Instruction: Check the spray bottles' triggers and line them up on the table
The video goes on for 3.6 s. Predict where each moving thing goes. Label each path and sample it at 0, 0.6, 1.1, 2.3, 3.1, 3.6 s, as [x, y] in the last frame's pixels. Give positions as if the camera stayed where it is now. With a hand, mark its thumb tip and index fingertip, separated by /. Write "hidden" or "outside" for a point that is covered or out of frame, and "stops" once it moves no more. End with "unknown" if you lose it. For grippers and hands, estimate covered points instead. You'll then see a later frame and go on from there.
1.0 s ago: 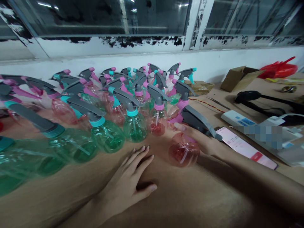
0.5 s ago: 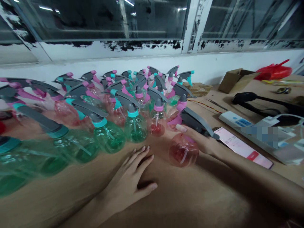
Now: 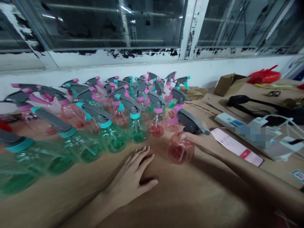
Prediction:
pink spray bottle with grey trigger head: [182, 140] [196, 134] [197, 115] [191, 114] stops
left hand: [155, 181]/[154, 156] [155, 179]/[154, 156] [153, 177]/[154, 156] [152, 173]/[154, 153] stops
right hand: [178, 135]/[177, 136] [199, 136]/[200, 130] [200, 113]/[199, 109] [241, 161]/[259, 143] [232, 160]/[239, 144] [234, 159]/[239, 145]

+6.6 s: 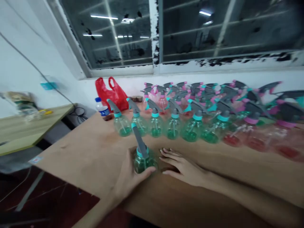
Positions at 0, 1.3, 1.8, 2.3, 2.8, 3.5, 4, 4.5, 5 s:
green spray bottle with grey trigger head: [144, 160] [222, 150] stops
left hand: [158, 167]/[147, 149] [195, 154]/[198, 148] [196, 159]/[200, 146] [196, 158]/[199, 147] [197, 158]/[199, 148] stops
right hand: [165, 173]/[160, 159] [234, 165]/[223, 153] [235, 165]/[224, 154] [235, 165]/[225, 154] [235, 166]/[224, 154] [235, 166]/[225, 154] [235, 166]/[224, 154] [235, 166]/[225, 155] [241, 162]/[229, 151]

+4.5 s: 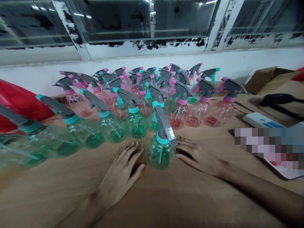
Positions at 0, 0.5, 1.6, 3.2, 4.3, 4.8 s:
green spray bottle with grey trigger head: [161, 148] [161, 148] [167, 146] hidden [186, 136] [186, 135]
left hand: [142, 164]/[144, 150] [143, 164]/[143, 150] [171, 167]/[159, 138] [166, 173]/[167, 150] [164, 169]/[162, 148] [164, 169]/[163, 148]
right hand: [177, 157]/[169, 147] [180, 152]/[171, 143] [203, 148]/[192, 133] unknown

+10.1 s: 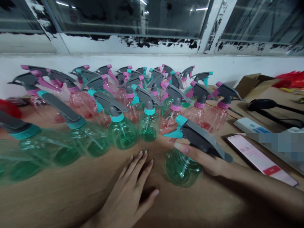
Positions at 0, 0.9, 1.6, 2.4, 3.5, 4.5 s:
green spray bottle with grey trigger head: [185, 159] [186, 160] [186, 160] outside outside outside
left hand: [155, 188]/[154, 162] [155, 189]/[154, 162] [155, 189]/[154, 162] outside outside unknown
right hand: [176, 147]/[161, 131] [178, 145]/[170, 144] [176, 148]/[162, 138] unknown

